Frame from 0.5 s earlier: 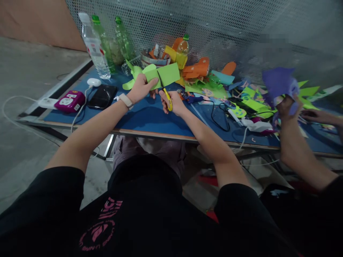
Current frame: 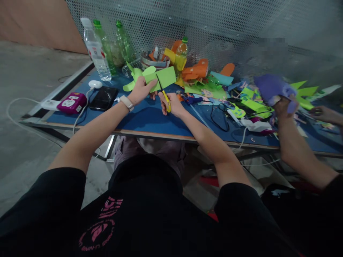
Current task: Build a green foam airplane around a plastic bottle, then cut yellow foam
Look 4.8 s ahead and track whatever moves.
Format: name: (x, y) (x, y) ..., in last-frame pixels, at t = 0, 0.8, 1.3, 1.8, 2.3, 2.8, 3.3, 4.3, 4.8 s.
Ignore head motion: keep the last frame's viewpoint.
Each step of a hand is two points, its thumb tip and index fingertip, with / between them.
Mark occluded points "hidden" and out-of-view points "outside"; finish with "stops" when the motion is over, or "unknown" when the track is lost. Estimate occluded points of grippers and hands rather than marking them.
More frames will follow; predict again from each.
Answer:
yellow and red handled scissors: (165, 96) (165, 95) (163, 96) (162, 97) (164, 101) (162, 107) stops
green foam rectangle: (167, 77) (167, 81) (168, 81) (168, 84) (166, 83) (163, 81) (163, 91) (164, 92) (166, 91)
left hand: (161, 77)/(152, 82) (164, 70)/(156, 83) (165, 80)/(154, 87) (164, 79)/(151, 83) unknown
right hand: (150, 88)/(162, 99) (150, 87)/(161, 99) (149, 88)/(159, 100) (147, 91)/(157, 102) (150, 97)/(163, 104) (157, 89)/(163, 89) (158, 87)/(174, 95) stops

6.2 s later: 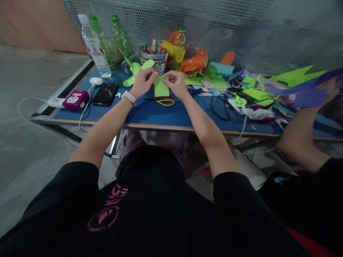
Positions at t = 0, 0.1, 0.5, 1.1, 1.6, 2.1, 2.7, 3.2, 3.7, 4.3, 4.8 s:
green foam rectangle: (161, 86) (162, 86) (162, 90) (162, 90) (160, 92) stops
left hand: (166, 67)/(154, 79) (165, 67)/(154, 80) (163, 69)/(154, 85) (169, 83)/(159, 86) (168, 81)/(160, 85) (170, 84)/(160, 86) (168, 84)/(159, 86) (169, 85)/(160, 86) (165, 87)/(159, 87) (166, 85)/(160, 86) (167, 84)/(162, 85)
right hand: (152, 79)/(161, 80) (152, 78)/(159, 79) (153, 83)/(157, 81) (155, 81)/(159, 81) (154, 85)/(162, 82) (153, 87)/(162, 83) (152, 86)/(160, 83) (153, 82)/(160, 83) (153, 88)/(161, 85) stops

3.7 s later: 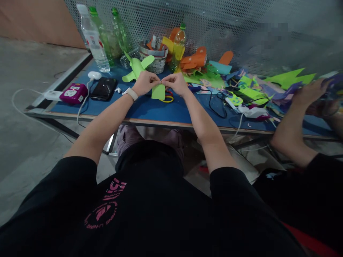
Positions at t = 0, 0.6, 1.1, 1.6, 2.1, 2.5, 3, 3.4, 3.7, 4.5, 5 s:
left hand: (165, 84)/(159, 83) (166, 82)/(160, 83) (166, 81)/(162, 82) (163, 80)/(159, 81) (168, 78)/(158, 84) (169, 80)/(163, 83) (168, 82)/(164, 83) (164, 83)/(161, 84) stops

